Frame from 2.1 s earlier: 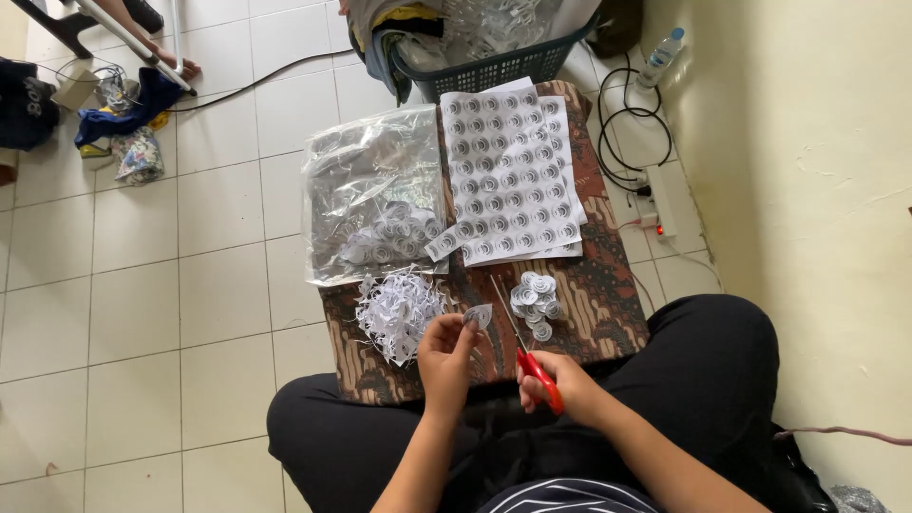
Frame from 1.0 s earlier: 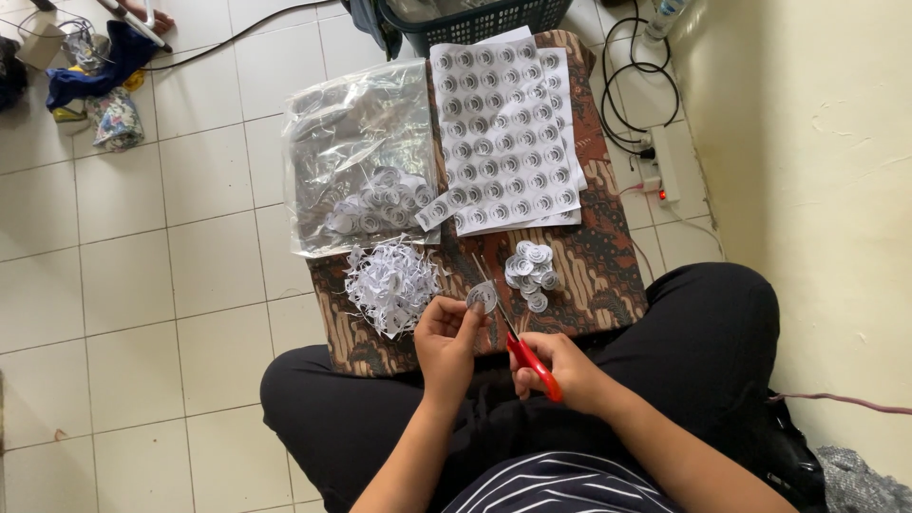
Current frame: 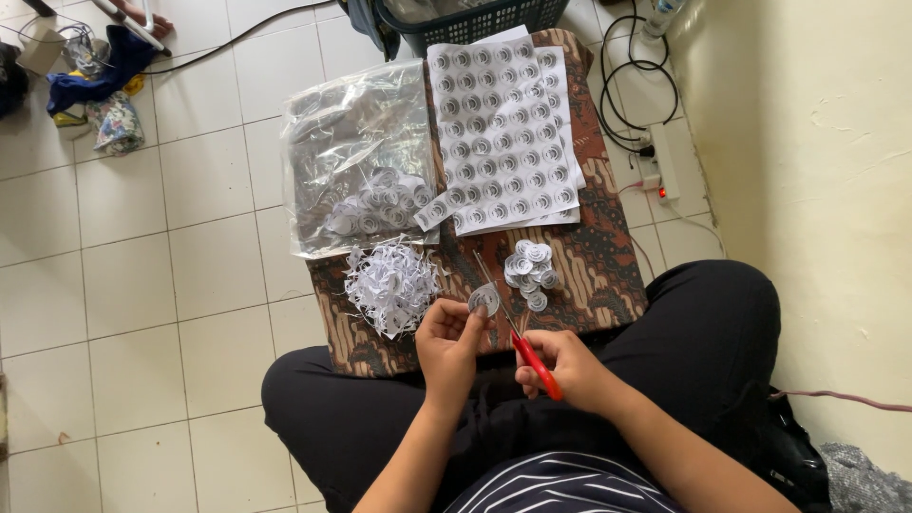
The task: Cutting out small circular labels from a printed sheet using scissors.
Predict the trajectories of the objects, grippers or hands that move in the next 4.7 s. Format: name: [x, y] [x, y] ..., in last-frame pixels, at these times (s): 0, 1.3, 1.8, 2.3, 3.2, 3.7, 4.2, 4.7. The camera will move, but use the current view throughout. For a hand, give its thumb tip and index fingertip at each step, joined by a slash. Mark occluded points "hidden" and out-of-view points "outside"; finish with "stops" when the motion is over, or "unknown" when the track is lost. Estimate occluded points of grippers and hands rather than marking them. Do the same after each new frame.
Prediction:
red-handled scissors: [516, 338] [520, 341] [520, 342] [522, 342] [523, 343] [512, 341] [501, 317] [547, 286]
small round printed paper label: [483, 301] [473, 299] [483, 305] [486, 308] [474, 306] [465, 302] [443, 296] [514, 325]
left hand: [484, 306]/[477, 314] [467, 300]/[463, 303] [482, 305]/[476, 307] [482, 308]/[477, 308] [471, 303]/[466, 299] [464, 299]/[460, 297] [438, 294]/[437, 294] [510, 321]/[510, 315]
right hand: [505, 376]/[517, 374] [507, 378]/[524, 377] [510, 383]/[521, 373] [511, 381]/[523, 376] [511, 381]/[529, 379] [505, 373]/[525, 377] [506, 310]/[495, 351] [520, 315]/[526, 304]

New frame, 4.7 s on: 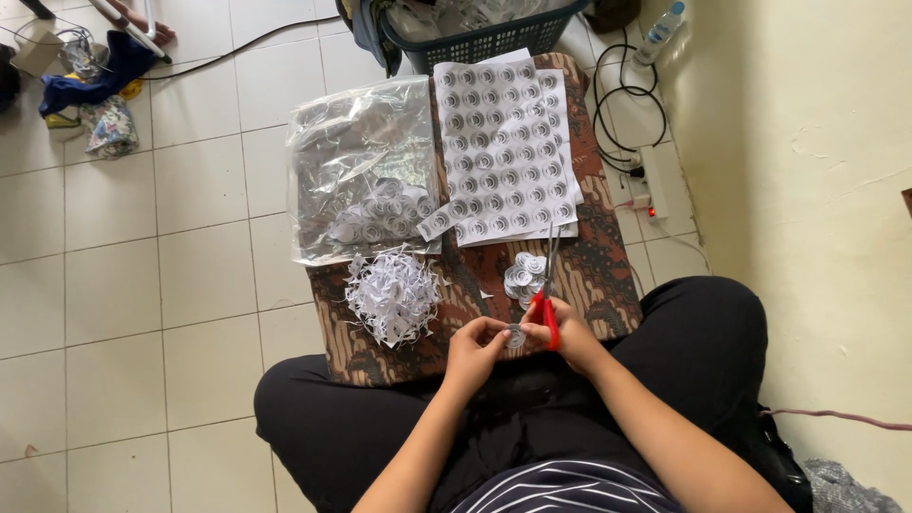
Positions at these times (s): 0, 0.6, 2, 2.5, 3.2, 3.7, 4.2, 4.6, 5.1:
red-handled scissors: [546, 298] [597, 274] [542, 304] [534, 309] [519, 315] [522, 309] [526, 310] [530, 318] [523, 336]
small round printed paper label: [513, 336] [561, 290] [525, 340] [510, 345] [548, 370] [543, 364] [511, 345] [459, 314] [462, 307]
left hand: [509, 332]/[509, 327] [483, 334]/[487, 297] [500, 333]/[500, 307] [510, 342]/[508, 351] [543, 366]/[539, 362] [541, 365]/[535, 369] [506, 343]/[501, 352] [461, 318]/[461, 308] [464, 310]/[449, 298]
right hand: [519, 326]/[525, 315] [563, 290]/[570, 282] [524, 341]/[531, 330] [509, 342]/[520, 337] [505, 345]/[508, 336] [517, 341]/[514, 327] [518, 343]/[513, 328] [530, 338]/[517, 347] [511, 383]/[514, 366]

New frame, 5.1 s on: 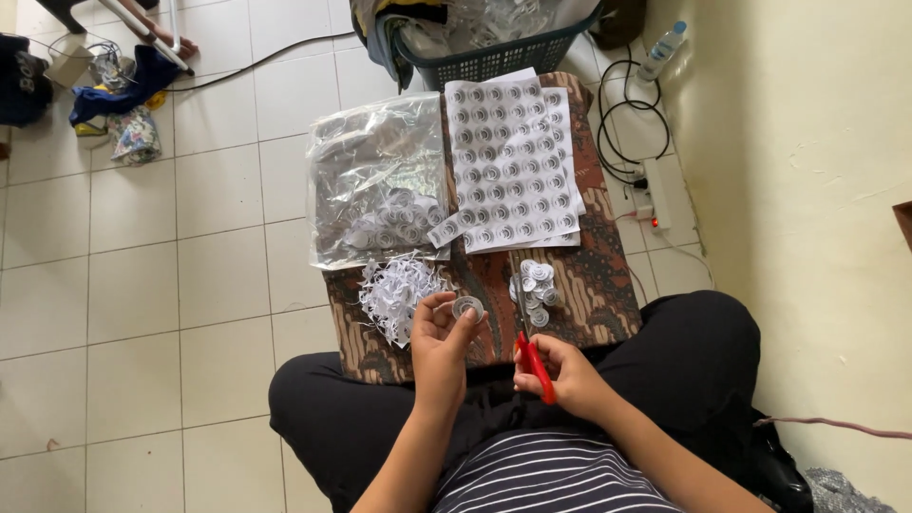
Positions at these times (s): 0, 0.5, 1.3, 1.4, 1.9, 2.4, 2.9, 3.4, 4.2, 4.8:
red-handled scissors: [524, 338] [520, 352] stops
small round printed paper label: [467, 309] [477, 315] [477, 316] [474, 314] [468, 311] [479, 311] [488, 315] stops
left hand: [469, 311]/[455, 300] [478, 316]/[461, 304] [479, 317]/[478, 316] [478, 318]/[474, 321] [470, 315]/[480, 314] [475, 317]/[478, 321] [487, 320]/[483, 326] [498, 327]/[490, 334] stops
right hand: [512, 381]/[516, 366] [519, 388]/[517, 381] [522, 389]/[517, 381] [522, 393]/[517, 385] [519, 400]/[518, 391] stops

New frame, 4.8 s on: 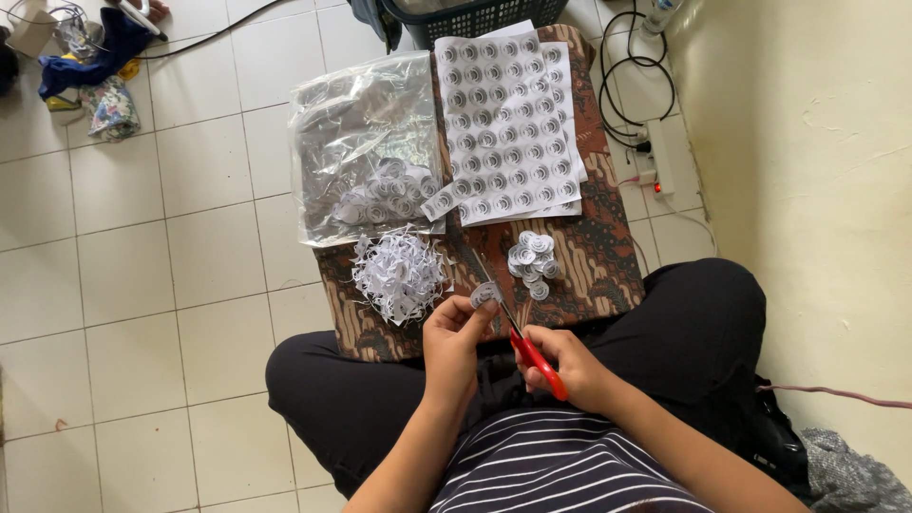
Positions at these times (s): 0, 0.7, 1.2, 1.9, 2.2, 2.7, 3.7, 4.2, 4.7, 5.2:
left hand: [496, 301]/[487, 310] [477, 295]/[476, 302] [480, 297]/[478, 306] [488, 304]/[484, 305] stops

